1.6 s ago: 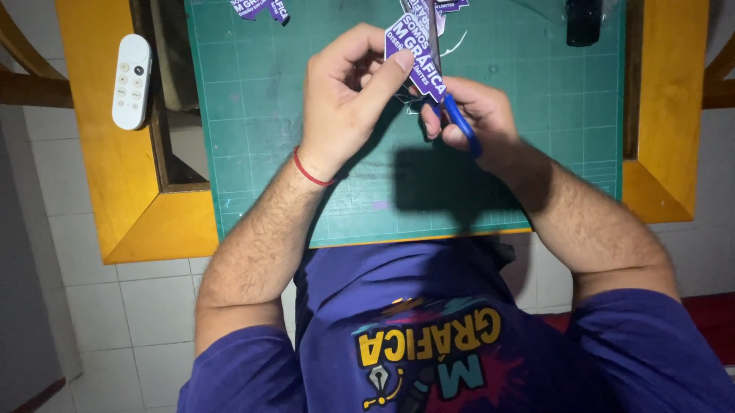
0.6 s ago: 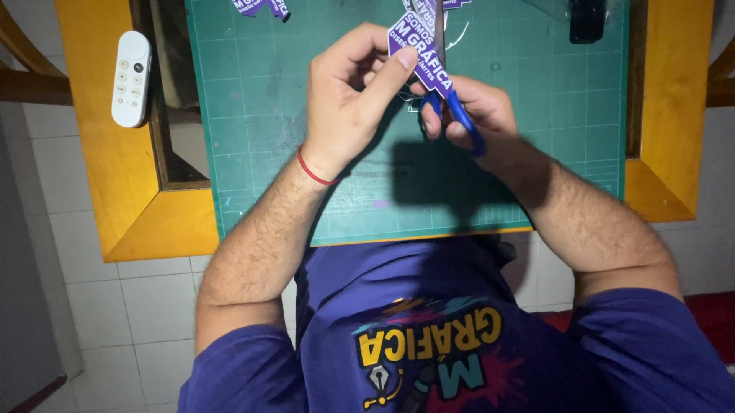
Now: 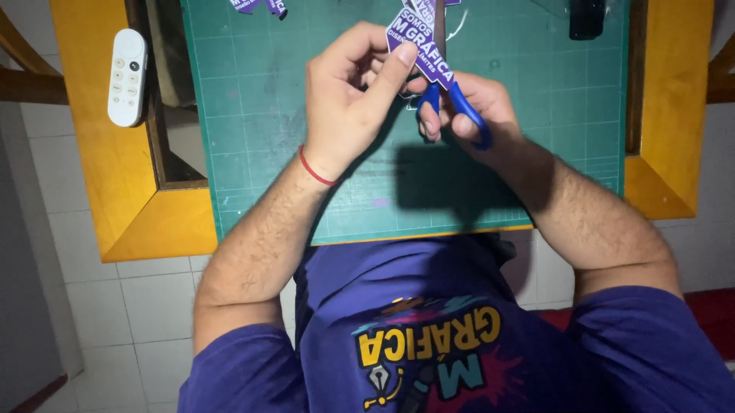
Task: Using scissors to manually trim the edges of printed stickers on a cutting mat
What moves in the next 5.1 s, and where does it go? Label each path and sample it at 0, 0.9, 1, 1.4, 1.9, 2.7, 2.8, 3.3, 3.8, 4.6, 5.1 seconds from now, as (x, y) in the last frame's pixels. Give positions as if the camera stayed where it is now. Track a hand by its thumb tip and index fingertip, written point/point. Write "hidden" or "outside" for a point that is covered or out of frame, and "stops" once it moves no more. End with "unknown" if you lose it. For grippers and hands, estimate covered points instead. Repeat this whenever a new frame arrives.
purple and white printed sticker: (418, 47) (418, 44) (417, 43) (414, 44) (412, 42) (417, 44) (418, 45) (418, 43) (421, 30) (421, 45) (419, 44)
left hand: (410, 49)/(408, 59) (411, 48)/(411, 58) (411, 49)/(412, 58) (409, 47)/(412, 68) (406, 44)/(414, 70) (411, 48)/(406, 70) (411, 47)/(409, 70) (412, 47)/(414, 66) (410, 34)/(417, 54) (418, 48)/(422, 61) (414, 48)/(415, 57)
right hand: (459, 125)/(413, 88) (461, 123)/(411, 83) (458, 122)/(413, 86) (457, 120)/(418, 100) (457, 119)/(412, 88) (453, 117)/(414, 84) (450, 118)/(415, 83) (441, 118)/(417, 82) (429, 109)/(416, 78) (441, 116)/(422, 71) (441, 118)/(421, 75)

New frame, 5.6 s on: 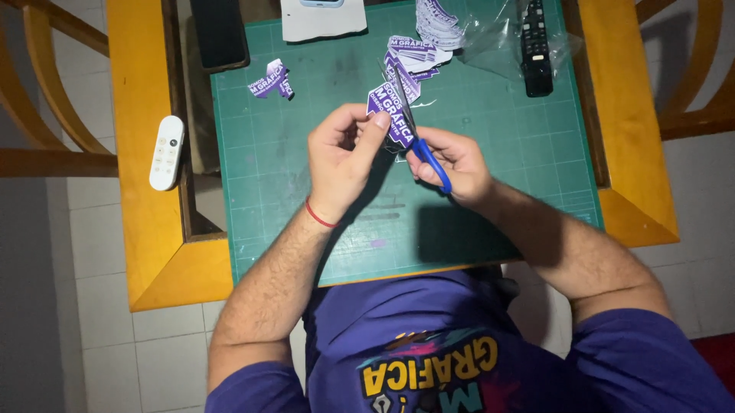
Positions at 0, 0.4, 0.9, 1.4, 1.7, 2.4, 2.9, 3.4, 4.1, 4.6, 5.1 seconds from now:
purple and white printed sticker: (390, 114) (388, 115) (391, 115) (390, 114) (388, 114) (386, 116) (385, 118) (393, 122) (399, 123) (388, 123) (385, 127)
left hand: (385, 115)/(387, 120) (380, 114)/(382, 119) (388, 119)/(393, 127) (388, 116)/(389, 128) (386, 114)/(386, 127) (381, 113)/(381, 131) (380, 120)/(378, 133) (389, 125)/(389, 140) (416, 125)/(415, 146) (382, 119)/(385, 132) (385, 119)/(383, 134)
right hand: (416, 169)/(400, 137) (415, 172)/(400, 136) (421, 173)/(403, 137) (422, 173)/(402, 139) (421, 173)/(403, 137) (422, 177)/(403, 144) (424, 177)/(402, 144) (429, 178)/(405, 149) (427, 177)/(404, 147) (423, 179)/(400, 150) (418, 179)/(397, 151)

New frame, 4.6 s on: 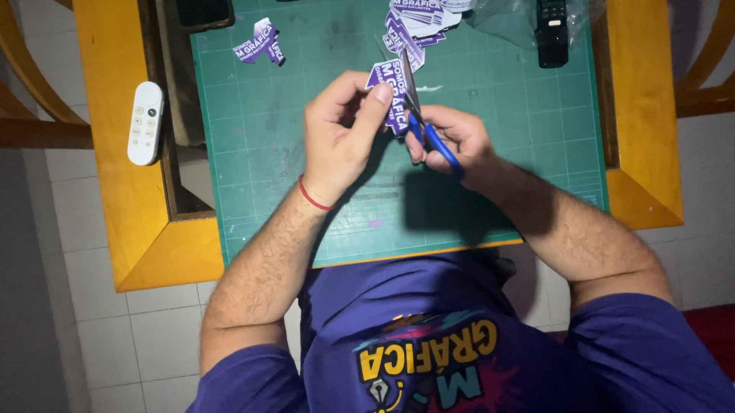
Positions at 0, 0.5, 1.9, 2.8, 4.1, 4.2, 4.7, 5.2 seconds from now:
left hand: (385, 89)/(387, 105) (388, 90)/(385, 107) (391, 94)/(390, 111) (400, 96)/(400, 108) (386, 87)/(386, 97) stops

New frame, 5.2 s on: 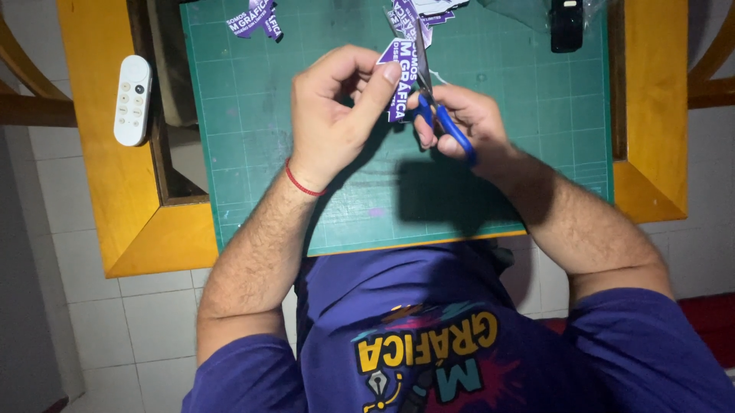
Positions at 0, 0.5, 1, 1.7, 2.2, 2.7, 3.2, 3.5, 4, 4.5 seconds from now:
purple and white printed sticker: (400, 77) (403, 79) (415, 83) (417, 82) (411, 79) (407, 78) (398, 70) (407, 82) stops
left hand: (394, 68)/(389, 82) (396, 68)/(395, 85) (408, 78)/(402, 95) (408, 80)/(403, 96) (403, 72)/(398, 88) (398, 70)/(396, 82) (392, 67)/(390, 74) (403, 76)/(399, 87) stops
right hand: (438, 144)/(411, 103) (440, 142)/(411, 107) (445, 141)/(418, 115) (444, 140)/(417, 115) (438, 138)/(418, 119) (431, 137)/(409, 103) stops

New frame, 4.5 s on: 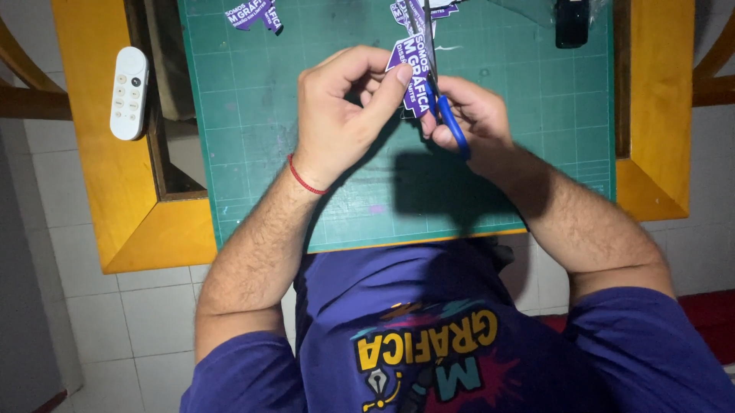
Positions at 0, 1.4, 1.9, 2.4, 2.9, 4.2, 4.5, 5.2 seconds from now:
purple and white printed sticker: (412, 75) (417, 80) (418, 84) (409, 78) (398, 56) (388, 50) (385, 48) (374, 44)
left hand: (405, 68)/(403, 79) (410, 74)/(409, 84) (413, 79)/(411, 84) (404, 72)/(404, 80) (403, 62)/(403, 61) (392, 55)/(390, 65) (389, 53)/(385, 62) (381, 47)/(372, 57)

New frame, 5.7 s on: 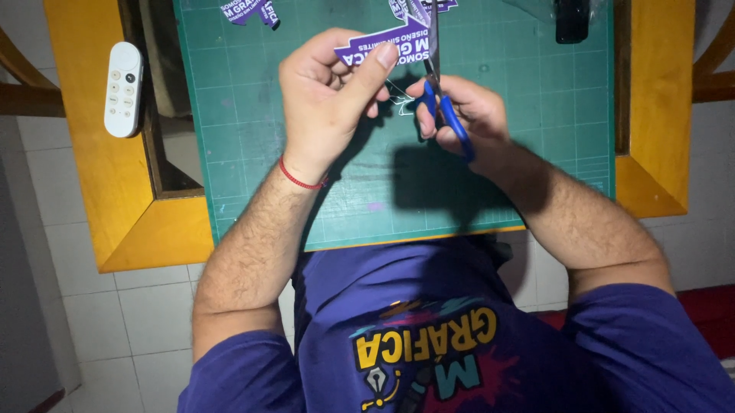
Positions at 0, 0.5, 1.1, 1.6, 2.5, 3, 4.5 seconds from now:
purple and white printed sticker: (386, 46) (397, 47) (399, 48) (383, 43) (380, 42) (402, 50) (386, 44)
left hand: (390, 50)/(382, 61) (400, 59)/(392, 61) (401, 60)/(391, 65) (387, 49)/(379, 53) (385, 47)/(374, 60) (408, 64)/(396, 70) (391, 53)/(379, 60)

